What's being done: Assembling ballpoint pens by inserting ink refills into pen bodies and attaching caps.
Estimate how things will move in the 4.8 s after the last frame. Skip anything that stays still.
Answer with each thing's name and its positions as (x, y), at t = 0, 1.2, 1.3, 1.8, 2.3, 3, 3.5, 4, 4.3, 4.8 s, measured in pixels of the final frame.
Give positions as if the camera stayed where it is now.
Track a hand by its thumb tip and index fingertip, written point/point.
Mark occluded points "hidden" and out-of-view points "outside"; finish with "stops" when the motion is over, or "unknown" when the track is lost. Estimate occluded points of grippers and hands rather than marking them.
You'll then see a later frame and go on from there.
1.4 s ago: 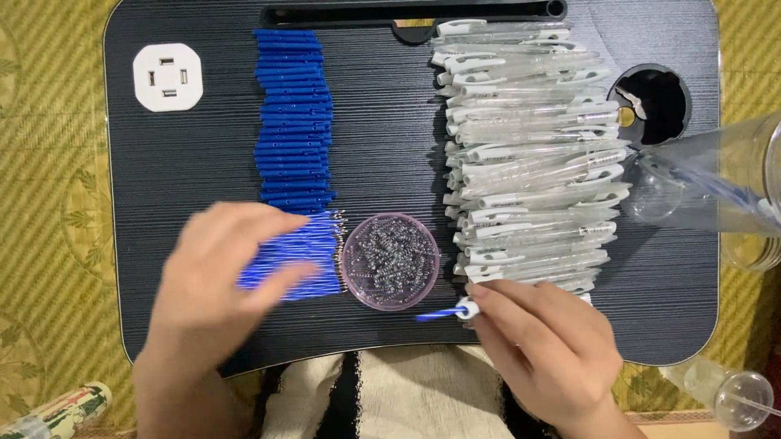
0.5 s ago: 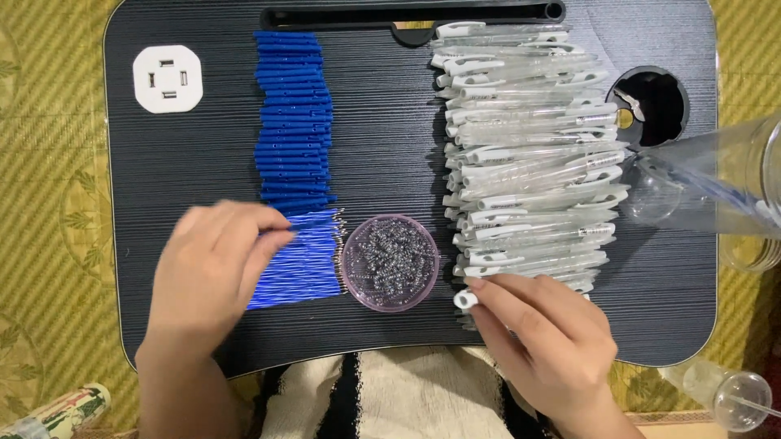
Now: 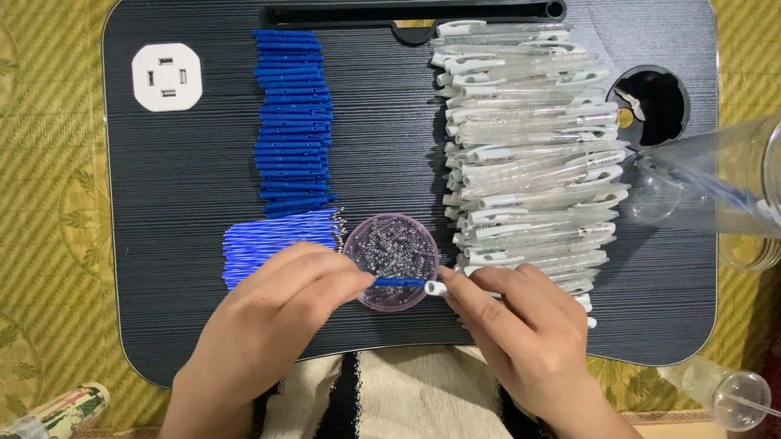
clear pen body with white clip: (476, 295) (470, 318) (473, 311) (449, 348) (452, 315) (453, 335) (606, 254) (712, 199) stops
blue pen plunger cap: (393, 283) (407, 318) (411, 313) (419, 346) (412, 345) (403, 343) hidden hidden hidden hidden
clear pen body with white clip: hidden hidden hidden hidden hidden hidden (521, 311) (521, 311) (521, 311) (545, 349)
left hand: (347, 301)/(364, 274) (396, 318)/(391, 311) (397, 308)/(394, 308) (413, 346)/(407, 342) (418, 318)/(400, 319) (393, 333)/(363, 355) (280, 322)/(336, 332) (245, 315)/(316, 323) (242, 313)/(315, 320) (395, 273)/(397, 257)
right hand: (457, 292)/(450, 268) (449, 308)/(437, 306) (468, 297)/(445, 301) (433, 358)/(411, 327) (444, 315)/(433, 306) (444, 335)/(427, 326) unknown

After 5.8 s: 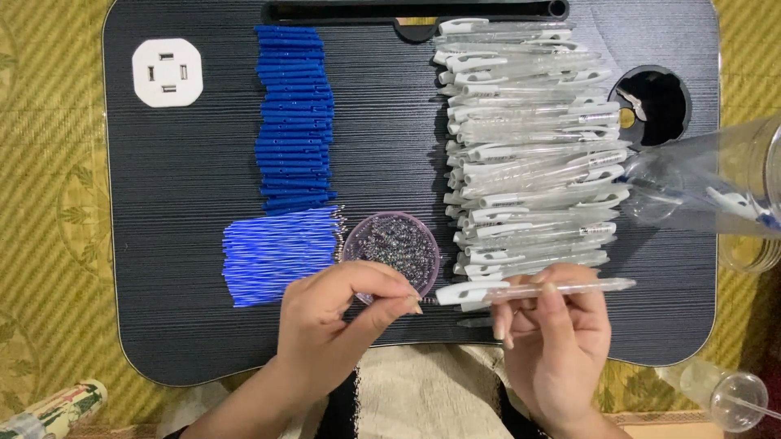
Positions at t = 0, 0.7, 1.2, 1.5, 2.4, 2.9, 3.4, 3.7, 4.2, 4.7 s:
clear pen body with white clip: (535, 290) (551, 288) (551, 285) (550, 282) (532, 268) (512, 276) (517, 284) (518, 283) (504, 270) (484, 287)
blue ink refill: hidden hidden (289, 216) (289, 216) (288, 221) (363, 273) (519, 282) (520, 281) (501, 270) (499, 288)
blue pen plunger cap: hidden hidden hidden hidden hidden hidden (298, 201) (298, 204) (359, 259) (384, 284)
left hand: (409, 296)/(406, 295) (240, 221)/(239, 219) (255, 226)/(252, 219) (251, 223)/(253, 227) (244, 232)/(239, 233) (306, 267)/(296, 277) (293, 249)/(284, 227) (285, 211)/(279, 200) (323, 264)/(330, 256) (345, 299)/(358, 281)
right hand: (546, 292)/(539, 289) (566, 274)/(553, 281) (568, 274)/(556, 281) (568, 271)/(556, 278) (550, 267)/(547, 273) (527, 280)/(524, 281) (534, 274)/(524, 277) (535, 274)/(525, 279) (519, 273)/(516, 273) (497, 288)/(496, 286)

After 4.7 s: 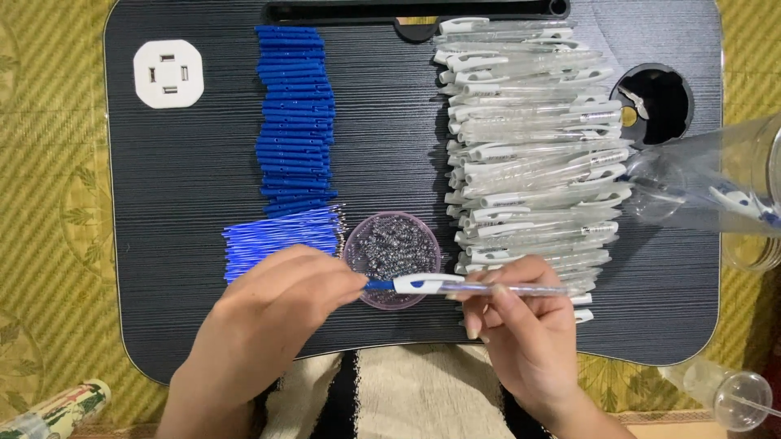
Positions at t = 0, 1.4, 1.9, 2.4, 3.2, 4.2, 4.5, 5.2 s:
clear pen body with white clip: (486, 288) (574, 307) (513, 303) (436, 297) (443, 333) (555, 416) (621, 323) (742, 156)
blue pen plunger cap: (386, 285) hidden hidden (477, 353) (484, 368) (501, 391) (590, 304) (775, 123)
left hand: (346, 301)/(360, 283) (328, 298)/(363, 333) (269, 279)/(330, 307) (324, 254)/(355, 280) (438, 305)/(428, 334) (463, 372)/(477, 362) (422, 350)/(427, 294) (377, 283)/(381, 279)
right hand: (498, 289)/(497, 286) (649, 345)/(627, 338) unknown

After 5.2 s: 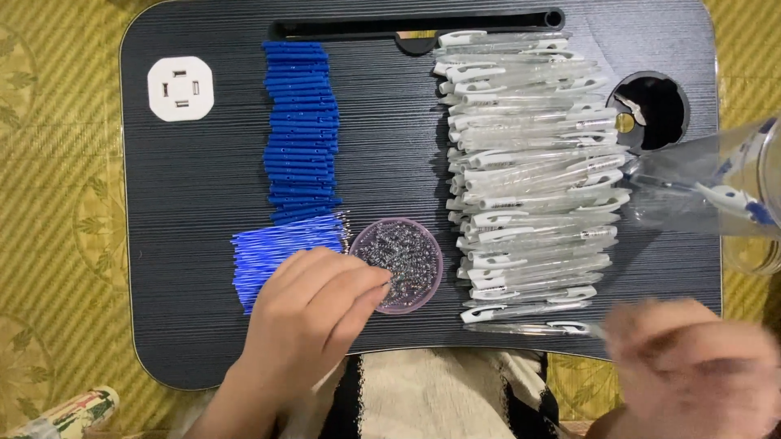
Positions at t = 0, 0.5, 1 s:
clear pen body with white clip: (526, 311) (561, 319) (501, 305)
small metal spring: hidden (390, 293) (402, 307)
left hand: (380, 285)/(384, 282) (381, 288)/(377, 296) (388, 314)/(388, 314)
right hand: (716, 381)/(664, 369) (596, 321)/(563, 319) (534, 305)/(508, 299)

